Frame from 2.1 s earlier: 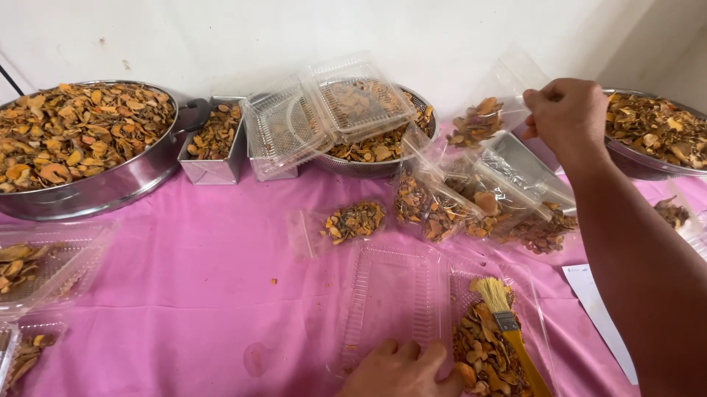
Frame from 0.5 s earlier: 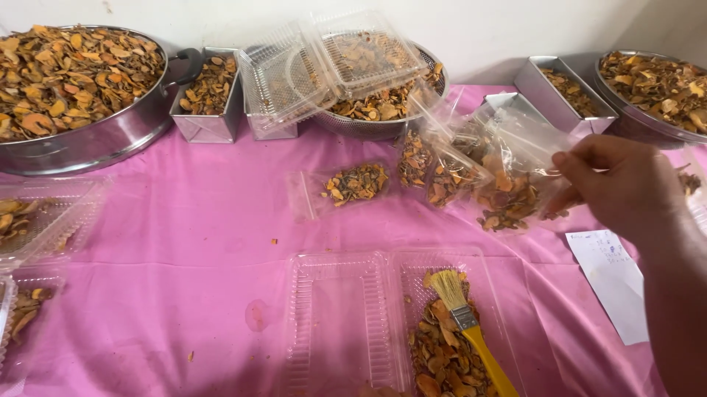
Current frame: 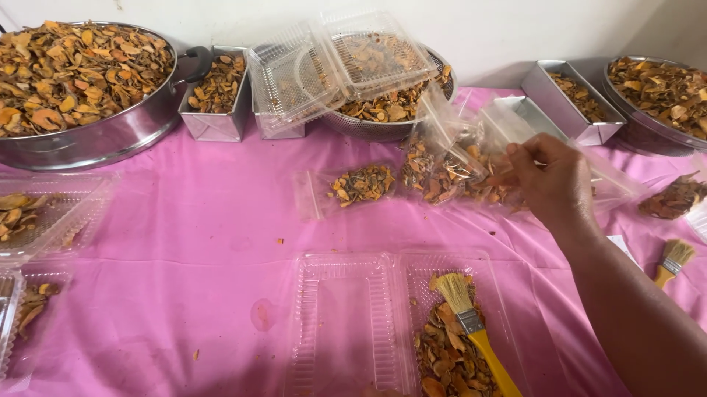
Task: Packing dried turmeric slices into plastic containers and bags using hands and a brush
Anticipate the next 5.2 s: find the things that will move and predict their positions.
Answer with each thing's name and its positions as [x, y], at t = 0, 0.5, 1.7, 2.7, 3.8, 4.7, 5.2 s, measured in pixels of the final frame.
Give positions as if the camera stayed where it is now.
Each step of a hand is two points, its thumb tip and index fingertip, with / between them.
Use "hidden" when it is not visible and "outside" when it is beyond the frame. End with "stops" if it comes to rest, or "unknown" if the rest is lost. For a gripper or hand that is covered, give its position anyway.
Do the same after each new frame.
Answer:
yellow brush with black tip: [476, 333] [476, 333] [516, 264] [464, 255] [491, 219] [479, 232] [484, 247]
clear clamshell container with turmeric slices: hidden [400, 329] [387, 278] [385, 278] [384, 277] [389, 278] [392, 279]
right hand: [507, 147]/[518, 172] [495, 264]/[487, 262] [506, 246]/[487, 234] [443, 269]/[427, 262] [469, 228]/[458, 225] [462, 243]/[447, 230] [459, 260]/[454, 260]

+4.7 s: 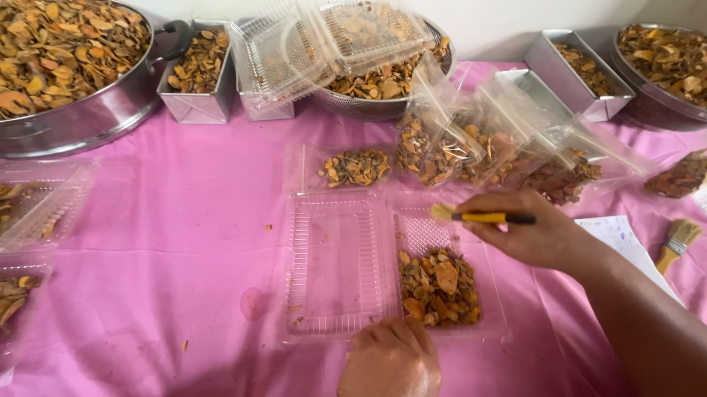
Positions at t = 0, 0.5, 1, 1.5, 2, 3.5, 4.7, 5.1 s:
yellow brush with black tip: [484, 217] [488, 233] [489, 244] [482, 234] [573, 227] [573, 232] [593, 195] [617, 201]
clear clamshell container with turmeric slices: [389, 266] [391, 267] [392, 266] [393, 267] [402, 267] [407, 263] stops
large orange turmeric slice: [446, 276] [446, 276] [446, 276] [446, 276] [446, 276] [451, 258] [454, 224] [454, 224]
left hand: [406, 330]/[398, 324] [410, 336]/[399, 322] [407, 341]/[398, 325] [395, 344]/[395, 331] [420, 347]/[430, 319] [430, 259]/[433, 251] [427, 299]/[440, 303] [409, 284]/[451, 286]
right hand: [465, 229]/[450, 216] [462, 247]/[457, 247] [463, 262]/[445, 246] [461, 245]/[447, 235] [529, 240]/[503, 224] [551, 242]/[517, 238] [547, 194]/[540, 185] [583, 205]/[570, 193]

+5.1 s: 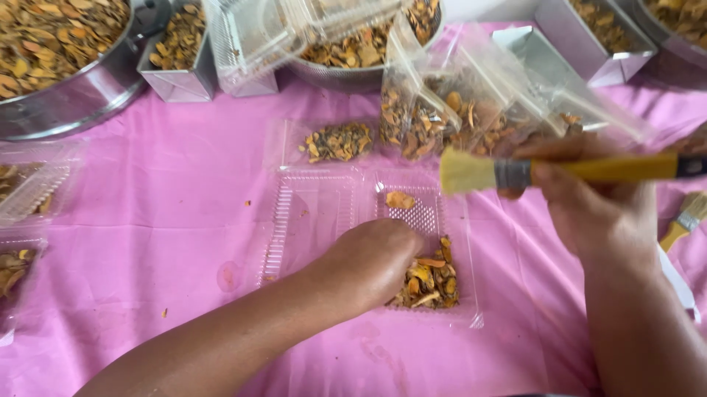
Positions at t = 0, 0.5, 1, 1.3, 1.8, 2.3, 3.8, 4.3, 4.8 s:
yellow brush with black tip: [574, 170] [514, 264] [535, 193] [541, 193] [536, 195] [535, 195] [546, 204] [491, 199] [483, 191]
oval yellow turmeric slice: hidden hidden hidden hidden hidden hidden [409, 228] [405, 211] [401, 195]
left hand: [377, 260]/[422, 262] [362, 235]/[371, 251] [381, 166]/[406, 161] [381, 231]/[384, 227] [404, 287]/[411, 296] [404, 288]/[407, 301] [401, 243]/[403, 227] [411, 199]/[407, 197] [391, 273]/[398, 279]
right hand: [538, 175]/[526, 162] [463, 269]/[438, 248] [487, 190]/[476, 182] [491, 190]/[480, 182] [488, 192]/[475, 183] [487, 192]/[475, 181] [499, 207]/[486, 187] [470, 204]/[461, 198] [459, 189]/[454, 187]

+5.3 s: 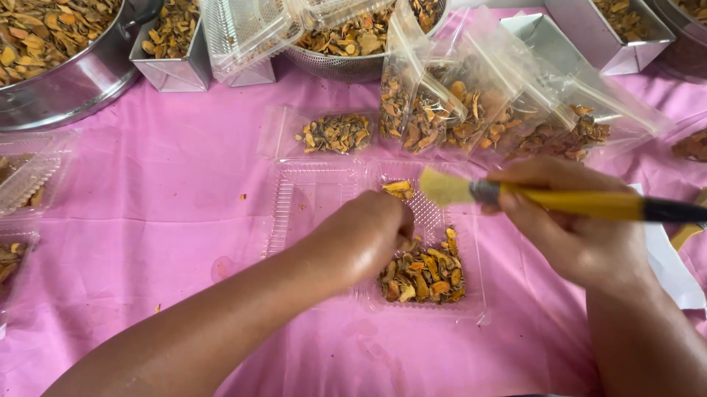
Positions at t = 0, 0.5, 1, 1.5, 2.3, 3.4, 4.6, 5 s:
yellow brush with black tip: [561, 201] [530, 188] [522, 184] [539, 184] [529, 235] [522, 195] [537, 198] [523, 202]
small pale turmeric slice: [407, 241] [398, 176] [397, 179] [397, 179] [397, 179] hidden hidden hidden
left hand: [403, 242]/[407, 251] [399, 172]/[403, 178] [410, 255]/[421, 262] [390, 253]/[414, 266] [401, 222]/[404, 224] [377, 272]/[390, 284] [384, 192]/[397, 186] [407, 291]/[404, 300]
right hand: [501, 198]/[487, 179] [483, 183]/[477, 177] [482, 180]/[474, 177] [490, 178]/[484, 169] [477, 244]/[460, 227] [485, 194]/[472, 185] [492, 193]/[484, 179] [482, 197]/[473, 182]

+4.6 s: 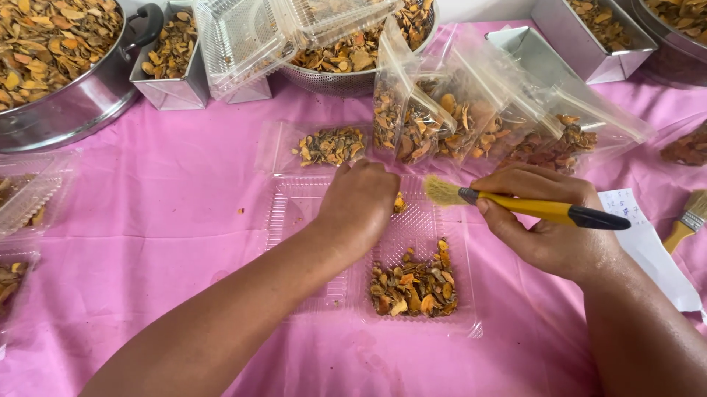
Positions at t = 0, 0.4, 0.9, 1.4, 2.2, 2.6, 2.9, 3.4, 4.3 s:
yellow brush with black tip: [525, 206] [512, 210] [525, 210] [534, 200] [481, 196] [477, 197] [544, 213] [532, 206] [512, 199]
small orange turmeric slice: hidden hidden hidden hidden hidden hidden [422, 240] [387, 196] hidden
left hand: [379, 203]/[390, 196] [403, 300]/[401, 310] [401, 267]/[417, 277] [394, 208]/[393, 205] [435, 250]/[430, 258] [437, 257]/[435, 263] [420, 254]/[426, 245] [388, 211]/[389, 207] [374, 282]/[381, 299]
right hand: [482, 202]/[474, 188] [473, 206]/[463, 192] [480, 206]/[470, 191] [484, 193]/[475, 182] [460, 196]/[449, 185] [458, 195]/[446, 186] [490, 212]/[472, 200] [482, 205]/[469, 198] [469, 199]/[462, 193]

